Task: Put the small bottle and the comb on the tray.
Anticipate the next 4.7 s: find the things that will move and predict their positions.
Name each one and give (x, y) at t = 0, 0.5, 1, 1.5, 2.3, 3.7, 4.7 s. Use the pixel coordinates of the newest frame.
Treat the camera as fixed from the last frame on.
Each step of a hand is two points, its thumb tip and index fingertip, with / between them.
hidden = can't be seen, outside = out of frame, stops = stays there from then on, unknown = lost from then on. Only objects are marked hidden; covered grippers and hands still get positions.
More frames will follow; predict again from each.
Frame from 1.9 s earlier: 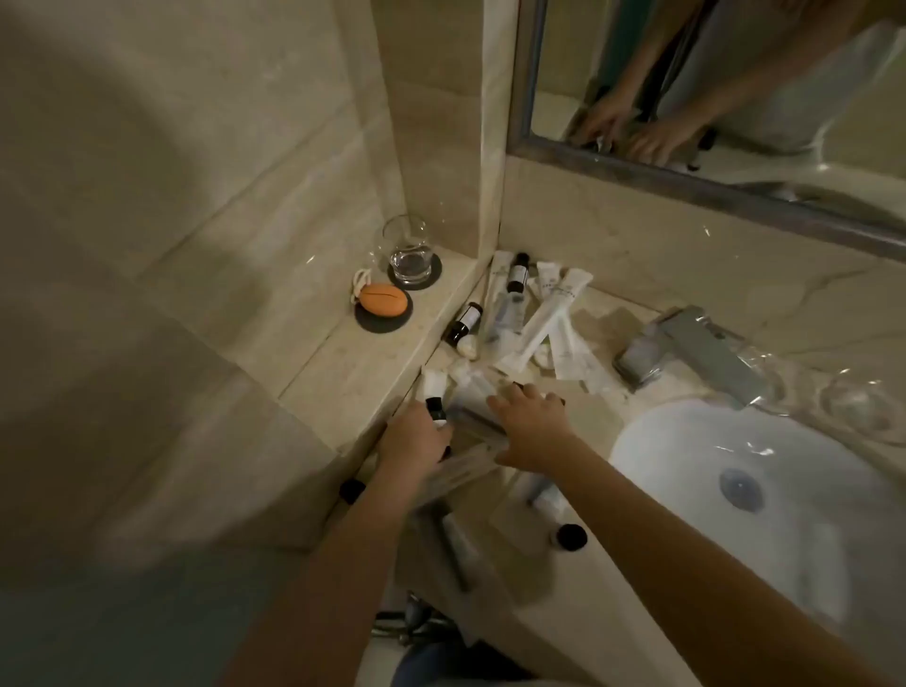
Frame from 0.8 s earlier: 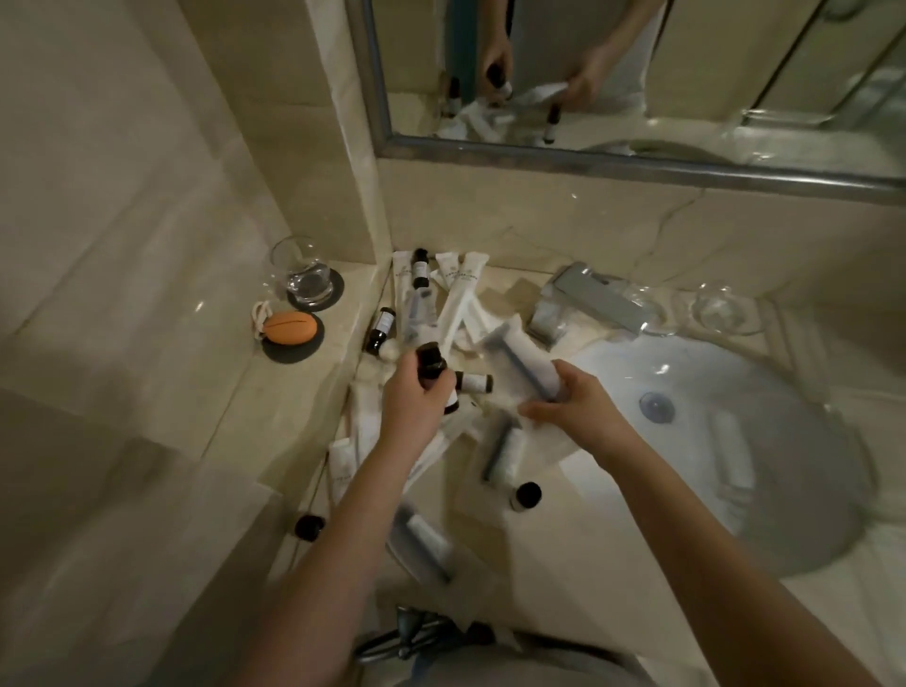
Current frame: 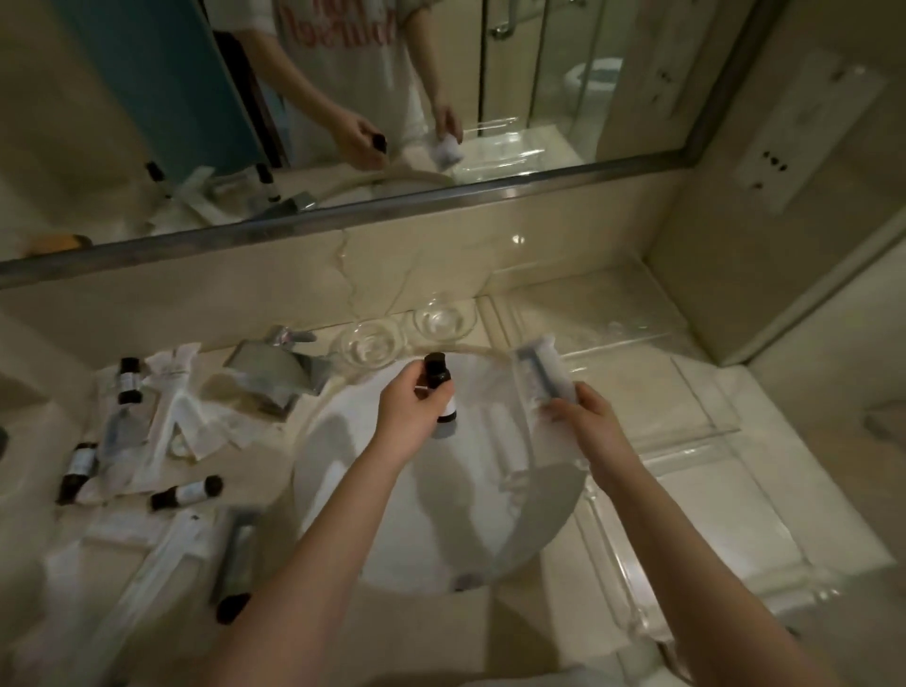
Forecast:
small dark bottle with white label: (442, 388) (490, 334) (523, 304) (545, 302) (636, 245) (621, 239) (621, 239)
comb in translucent packet: (549, 394) (558, 312) (568, 292) (568, 292) (552, 323) (636, 306) (655, 291)
left hand: (449, 382)/(445, 374) (497, 333)/(488, 316) (521, 303)/(525, 286) (545, 287)/(538, 287) (565, 318)/(549, 285) (630, 276)/(614, 273) (584, 327)/(584, 304)
right hand: (545, 408)/(548, 405) (562, 330)/(563, 329) (525, 333)/(516, 323) (534, 328)/(530, 319) (627, 254)/(629, 259) (656, 312)/(652, 301) (630, 316)/(637, 286)

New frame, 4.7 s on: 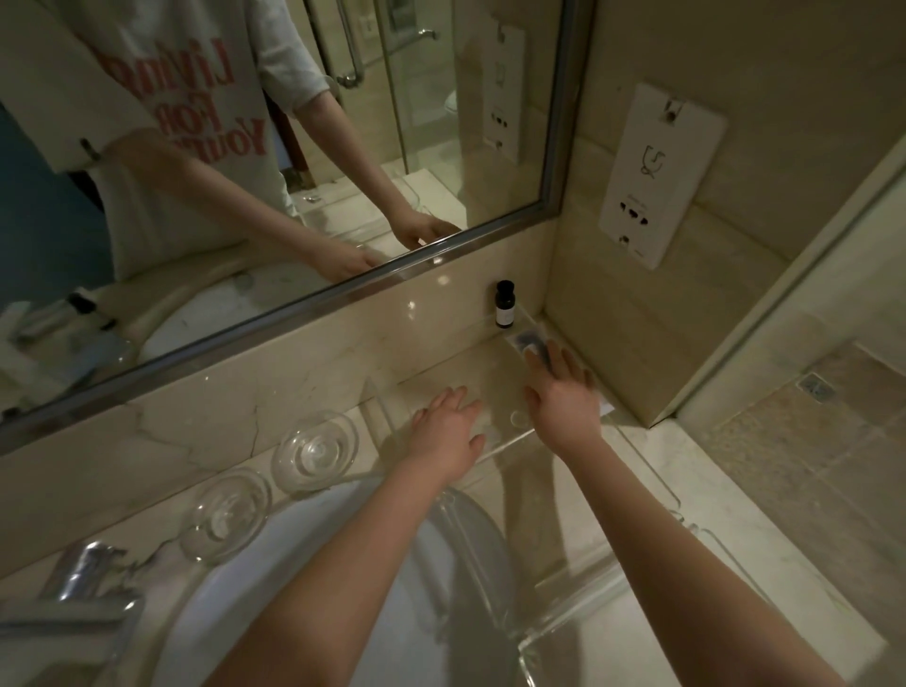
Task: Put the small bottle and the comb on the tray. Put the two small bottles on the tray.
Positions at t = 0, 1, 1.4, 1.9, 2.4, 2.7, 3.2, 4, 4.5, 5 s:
small dark bottle with white label: outside outside outside outside outside outside (254, 579) (405, 407) (405, 406) (413, 400)
small dark bottle with white label: hidden outside outside outside outside outside (375, 564) (459, 377) stops
left hand: (481, 431)/(478, 394) outside outside outside outside outside (218, 597)/(235, 573) (404, 407)/(406, 393) (406, 402)/(405, 391) (412, 395)/(412, 386)
right hand: (533, 398)/(532, 358) outside outside outside outside outside (373, 550)/(384, 542) (452, 376)/(454, 362) (448, 374)/(462, 367) (457, 375)/(463, 368)

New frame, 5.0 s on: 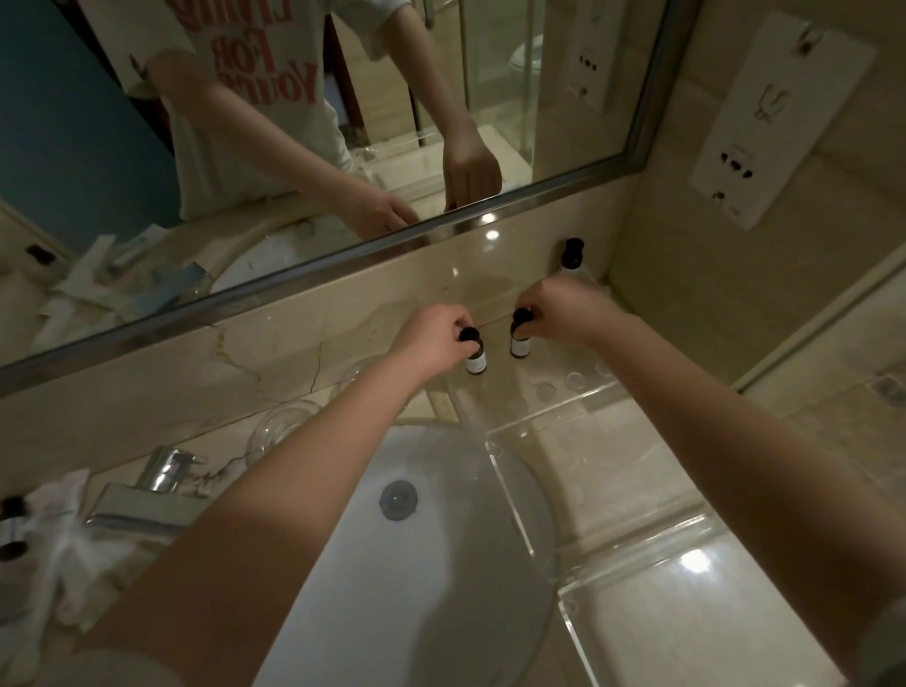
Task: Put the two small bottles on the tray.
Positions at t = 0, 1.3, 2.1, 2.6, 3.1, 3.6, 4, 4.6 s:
small dark bottle with white label: (473, 350) (514, 284) stops
small dark bottle with white label: (521, 333) (538, 275) stops
left hand: (473, 345)/(474, 336) (503, 267)/(507, 274) (502, 266)/(502, 266) (475, 321)/(455, 299) (322, 505)/(299, 450) outside outside outside
right hand: (520, 328)/(525, 323) (541, 262)/(532, 266) (543, 257)/(531, 247) (542, 304)/(544, 274) (404, 496)/(410, 436) outside/(137, 686) outside outside

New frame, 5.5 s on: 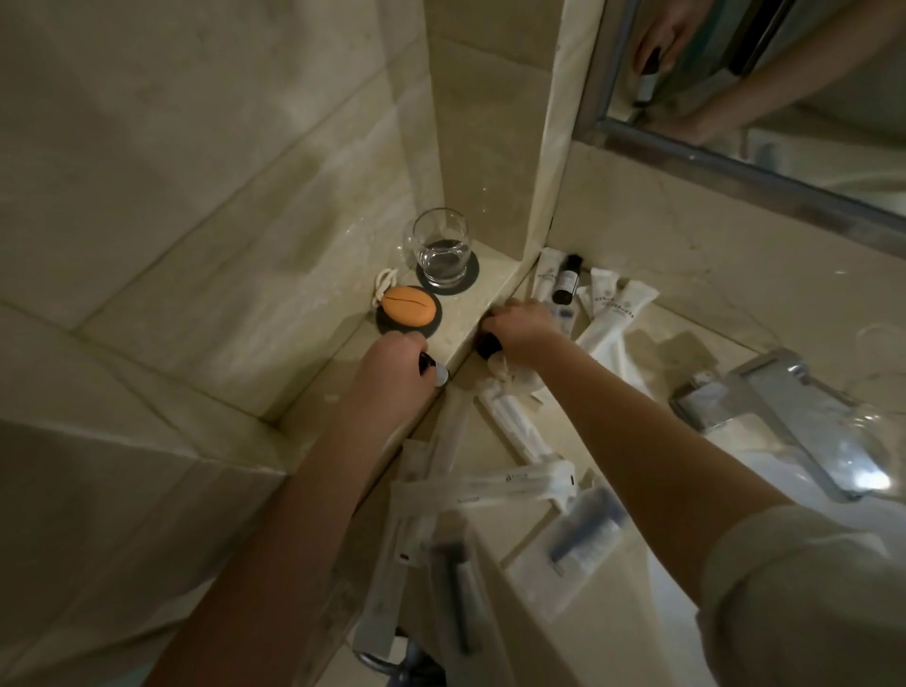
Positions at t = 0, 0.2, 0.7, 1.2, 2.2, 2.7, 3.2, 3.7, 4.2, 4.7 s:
small dark bottle with white label: (433, 370) (433, 370) (538, 425) outside outside outside outside outside outside outside
small dark bottle with white label: (490, 340) (491, 329) (626, 404) outside outside outside outside outside outside outside
left hand: (427, 358)/(421, 354) (428, 357)/(420, 345) (536, 401)/(523, 387) outside/(873, 540) outside outside outside outside outside outside
right hand: (498, 347)/(488, 328) (500, 342)/(488, 313) (622, 424)/(621, 395) outside outside outside outside outside outside outside

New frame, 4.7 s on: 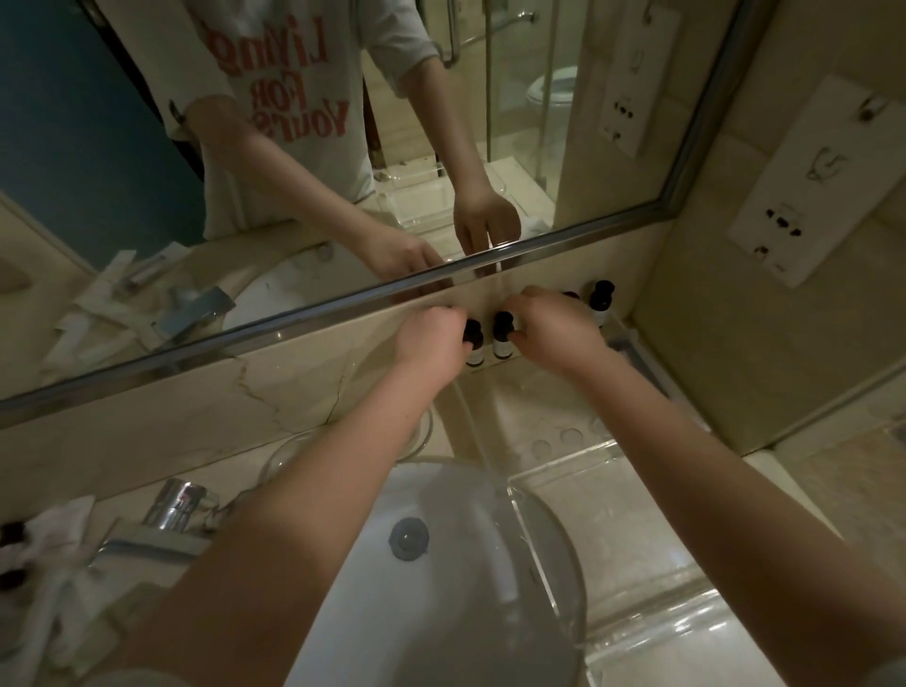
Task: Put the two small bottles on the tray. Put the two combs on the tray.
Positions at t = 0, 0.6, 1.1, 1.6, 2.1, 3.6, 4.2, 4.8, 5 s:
comb in translucent packet: outside outside outside outside outside (353, 660) (565, 429) (532, 387) (552, 381)
comb in translucent packet: outside outside outside outside outside outside (441, 549) (451, 483) (446, 481)
left hand: (469, 334)/(455, 323) (396, 439)/(371, 416) (120, 685)/(110, 658) outside outside (200, 681)/outside (443, 469)/(411, 484) (448, 422)/(424, 435) (446, 423)/(419, 433)
right hand: (513, 323)/(504, 308) (474, 433)/(472, 390) (214, 675)/(231, 608) outside outside (351, 639)/(349, 633) (562, 427)/(563, 408) (529, 387)/(538, 382) (545, 369)/(556, 350)

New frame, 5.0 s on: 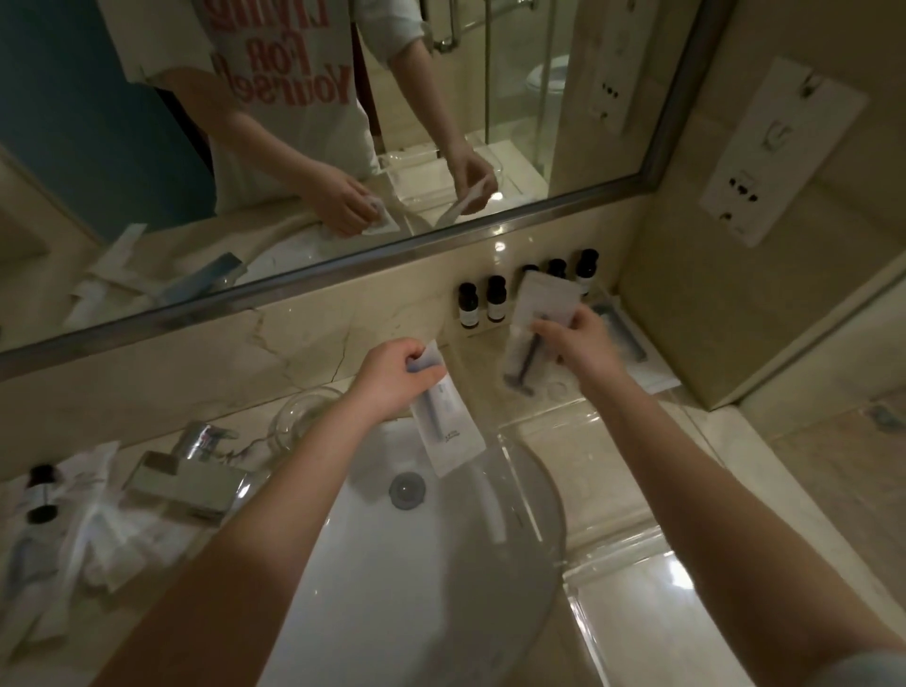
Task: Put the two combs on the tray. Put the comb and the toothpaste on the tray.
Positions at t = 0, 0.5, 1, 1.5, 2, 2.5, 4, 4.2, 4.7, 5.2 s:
comb in translucent packet: (538, 333) (543, 381) (530, 372) (557, 361) (571, 344) (581, 350) (581, 350) (581, 350) (581, 350) hidden
comb in translucent packet: (443, 411) (456, 418) (455, 410) (472, 410) (479, 401) (516, 369) (534, 362) (534, 362) (534, 362) hidden
left hand: (443, 367)/(419, 374) (458, 374)/(445, 378) (457, 368)/(439, 374) (477, 369)/(455, 373) (481, 358)/(465, 366) (493, 326)/(477, 308) (529, 382)/(503, 335) (468, 415)/(444, 367) (196, 620)/(184, 583) outside
right hand: (532, 323)/(543, 309) (570, 392)/(597, 400) (513, 376)/(522, 357) (550, 382)/(542, 350) (559, 360)/(557, 328) (528, 380)/(530, 391) (565, 379)/(561, 353) (527, 415)/(524, 383) (259, 610)/(258, 564) (100, 635)/(116, 588)

